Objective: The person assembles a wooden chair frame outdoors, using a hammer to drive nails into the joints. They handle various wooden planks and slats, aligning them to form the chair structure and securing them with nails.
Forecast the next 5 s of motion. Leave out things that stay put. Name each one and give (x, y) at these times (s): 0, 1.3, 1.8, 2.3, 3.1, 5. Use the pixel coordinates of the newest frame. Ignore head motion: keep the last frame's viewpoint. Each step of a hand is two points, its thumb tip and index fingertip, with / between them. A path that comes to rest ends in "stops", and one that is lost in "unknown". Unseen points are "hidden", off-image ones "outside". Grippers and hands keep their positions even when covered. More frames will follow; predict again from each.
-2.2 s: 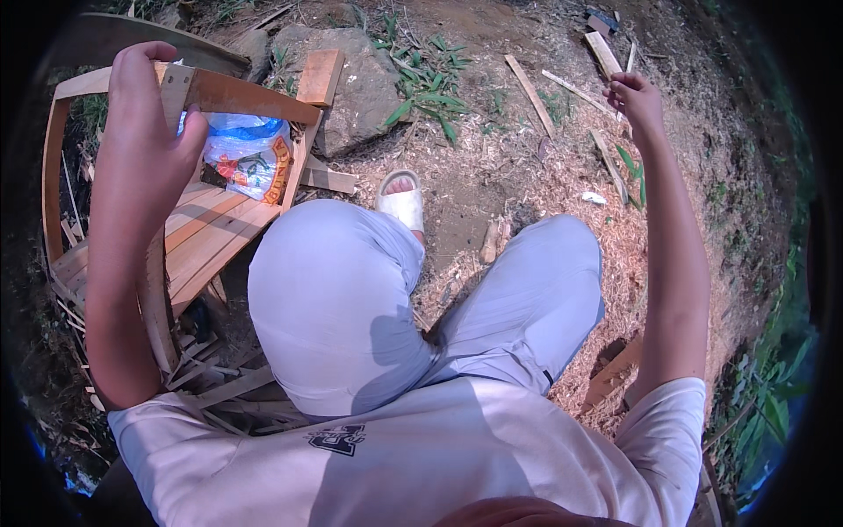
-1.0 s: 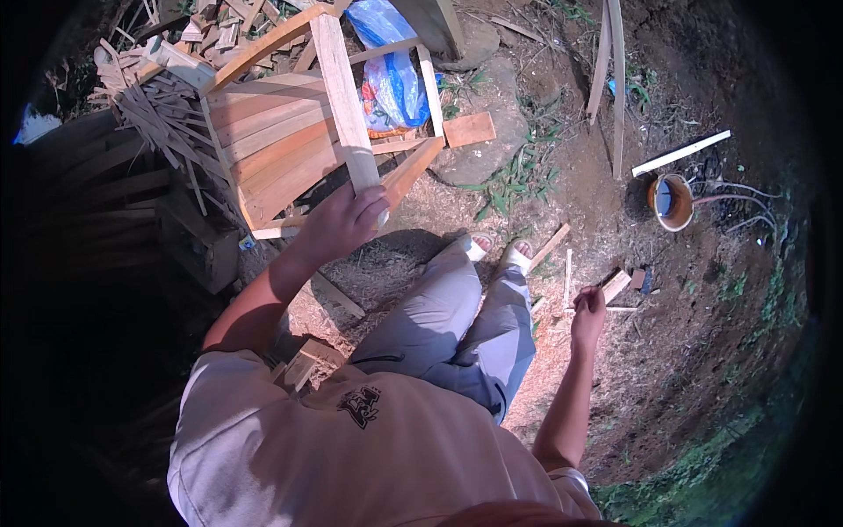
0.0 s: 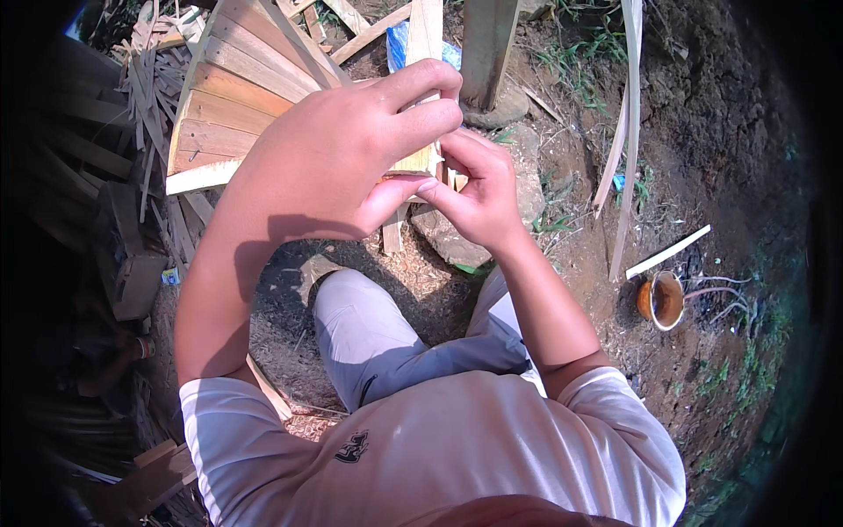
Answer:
wooden chair frame: (316, 72) (339, 94) (327, 93) (332, 90) (357, 92) (377, 99)
short wooden plank: (445, 169) (433, 172) (445, 187) (441, 186) (447, 179) (423, 173)
metal nail: hidden hidden hidden (507, 117) (440, 124) (433, 134)
left hand: (404, 178)/(444, 128) (407, 192)/(382, 82) (411, 184)/(390, 134) (410, 181)/(394, 132) (399, 189)/(385, 135) (388, 195)/(376, 141)
right hand: (409, 188)/(425, 147) (402, 195)/(417, 153) (505, 155)/(485, 146) (518, 126)/(515, 104) (455, 108)/(462, 92) (455, 142)/(467, 127)

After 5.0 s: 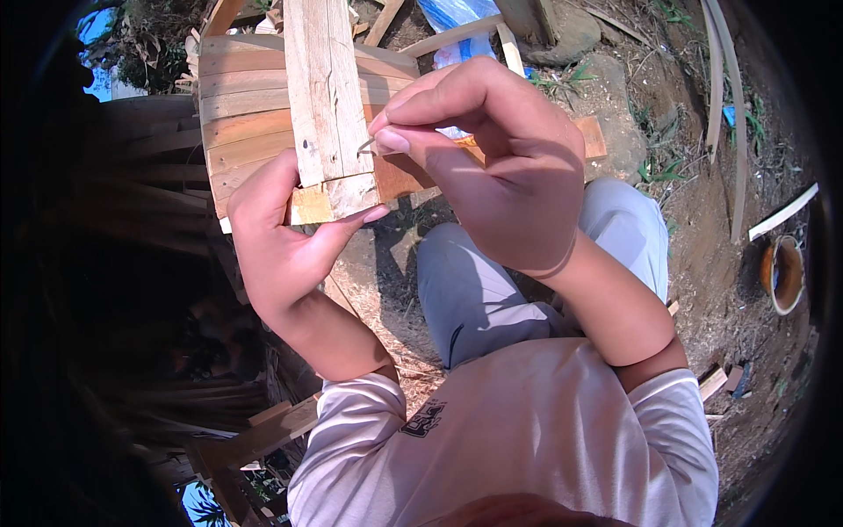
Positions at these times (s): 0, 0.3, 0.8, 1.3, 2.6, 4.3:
wooden chair frame: (329, 112) (302, 121) (298, 120) (289, 126) (263, 137) (260, 170)
short wooden plank: (408, 171) (425, 168) (433, 167) (432, 176) (422, 200) (420, 242)
metal nail: (367, 144) (377, 135) (374, 140) (380, 133) (396, 156) hidden
left hand: (378, 204)/(345, 155) (381, 201)/(349, 155) (395, 199)/(353, 145) (394, 198)/(351, 145) (395, 183)/(345, 139) (373, 149)/(322, 151)
right hand: (408, 137)/(411, 115) (408, 126)/(398, 93) (394, 123)/(388, 101) (405, 119)/(393, 100) (439, 149)/(410, 142) (453, 112)/(416, 110)

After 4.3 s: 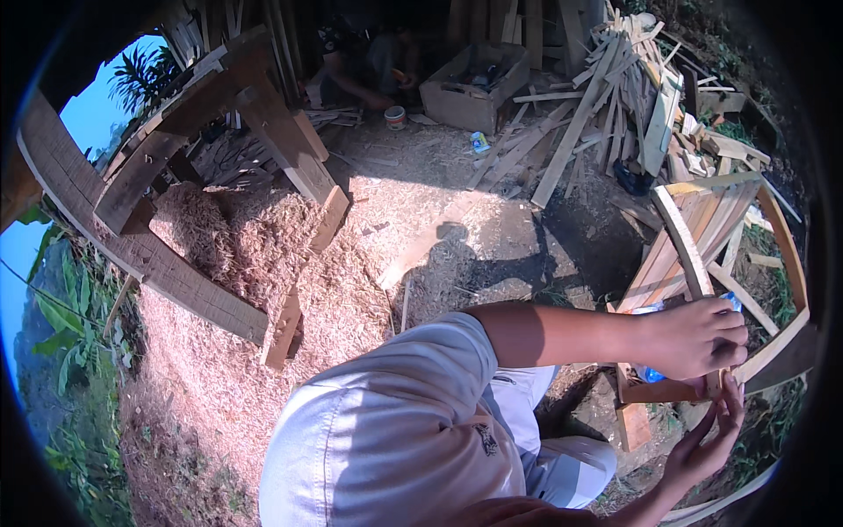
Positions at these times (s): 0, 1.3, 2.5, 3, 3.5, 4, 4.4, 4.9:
wooden chair frame: (711, 270) (694, 303) (692, 302) (699, 320) (702, 310) (693, 291) (702, 336) (661, 312)
short wooden plank: (661, 391) (665, 394) (664, 387) (675, 379) (675, 389) (666, 382) (682, 385) (612, 396)
hammer: hidden hidden (372, 393) (401, 353) (455, 270) (567, 341) (566, 351) (568, 355)
right hand: (720, 409)/(727, 397) (726, 424)/(733, 424) (733, 425)/(738, 428) (722, 413)/(726, 413) (720, 412)/(722, 413) (723, 413)/(727, 408) (715, 408)/(717, 407) (612, 433)/(618, 439)

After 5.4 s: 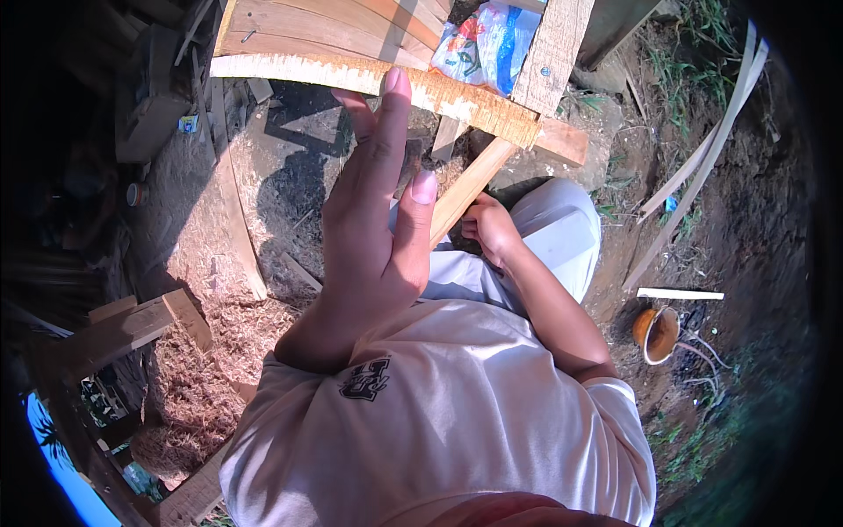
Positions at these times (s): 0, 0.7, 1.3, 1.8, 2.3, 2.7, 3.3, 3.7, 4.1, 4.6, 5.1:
wooden chair frame: (395, 46) (446, 36) outside outside outside outside outside outside (459, 37) outside outside
short wooden plank: (468, 188) (453, 217) (618, 123) (574, 99) (543, 75) (530, 58) (510, 58) (523, 74) (553, 78) (535, 123) (513, 100)
left hand: (415, 167)/(387, 88) (458, 128)/(427, 62) (536, 95)/(510, 37) (593, 70)/(553, 27) (612, 98)/(568, 34) (539, 36)/outside (563, 35)/outside (572, 36)/outside (592, 1)/outside (590, 36)/(597, 27) (543, 47)/(548, 5)
right hand: (466, 218)/(461, 212) (466, 189)/(461, 205) (584, 120)/(580, 113) (531, 112)/(563, 101) (534, 103)/(551, 105) (528, 95)/(549, 101) (520, 115)/(544, 109) (527, 125)/(536, 114) (514, 128)/(522, 115) (521, 137)/(525, 119) (513, 135)/(522, 120)

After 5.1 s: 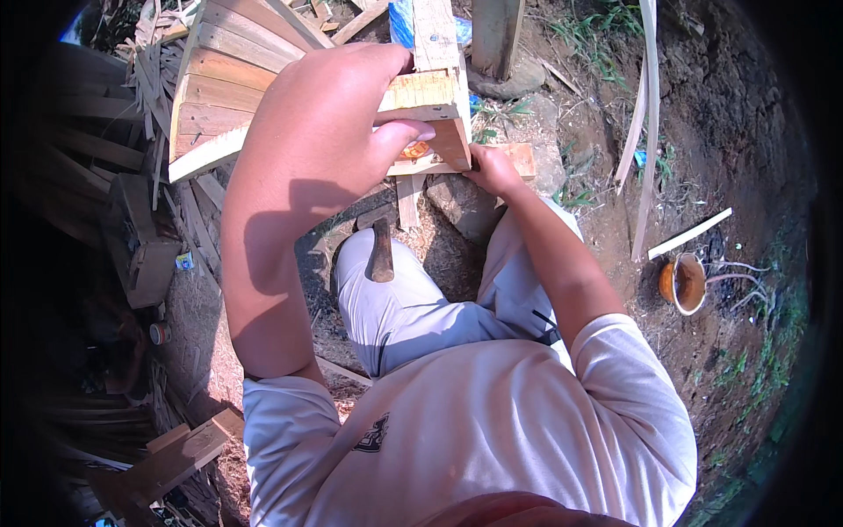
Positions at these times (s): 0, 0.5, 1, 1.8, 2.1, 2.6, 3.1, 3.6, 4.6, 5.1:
wooden chair frame: (323, 66) (362, 40) (376, 29) (369, 23) (371, 22) (373, 25) (354, 38) (346, 46) (360, 52) (359, 49)
short wooden plank: (452, 142) (444, 122) (435, 121) (437, 117) (446, 114) (440, 119) (446, 121) (450, 126) (465, 133) (464, 131)
left hand: (411, 120)/(398, 77) (407, 130)/(408, 90) (391, 127)/(401, 90) (391, 132)/(404, 96) (389, 127)/(400, 94) (387, 129)/(395, 95) (381, 126)/(388, 90) (391, 131)/(379, 100) (387, 136)/(376, 97) (374, 122)/(386, 81)
right hand: (465, 175)/(467, 157) (408, 152)/(430, 100) (407, 146)/(442, 122) (413, 143)/(437, 115) (417, 141)/(444, 114) (411, 143)/(443, 119) (419, 151)/(438, 114) (421, 150)/(440, 111) (530, 156)/(518, 142) (559, 121)/(553, 114)

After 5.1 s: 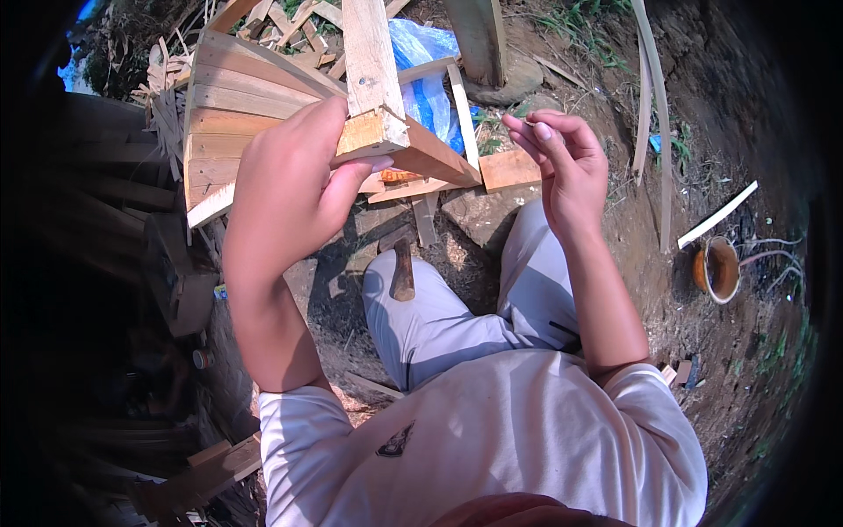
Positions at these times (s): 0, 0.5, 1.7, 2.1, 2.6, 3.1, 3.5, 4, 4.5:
wooden chair frame: (323, 99) (292, 105) (319, 94) (308, 89) (326, 103) (286, 174) (335, 176) (344, 181) (352, 187)
short wooden plank: (435, 155) (418, 150) (443, 153) (437, 159) (434, 154) (401, 186) (420, 176) stops
metal nail: (526, 123) hidden (406, 114) (406, 116) (403, 107) (425, 86) (439, 89) (432, 92) (416, 108)
left hand: (349, 162)/(352, 122) (369, 156)/(358, 119) (415, 158)/(353, 67) (382, 147)/(402, 56) (364, 102)/(416, 72) (384, 95)/(417, 47) (395, 74)/(426, 18) (399, 91)/(417, 36) (409, 74)/(418, 43)
right hand: (543, 123)/(536, 118) (433, 159)/(427, 151) (435, 113)/(420, 93) (430, 119)/(417, 101) (424, 106)/(410, 85) (449, 81)/(455, 58) (463, 82)/(470, 60) (459, 86)/(474, 75) (433, 104)/(430, 93)

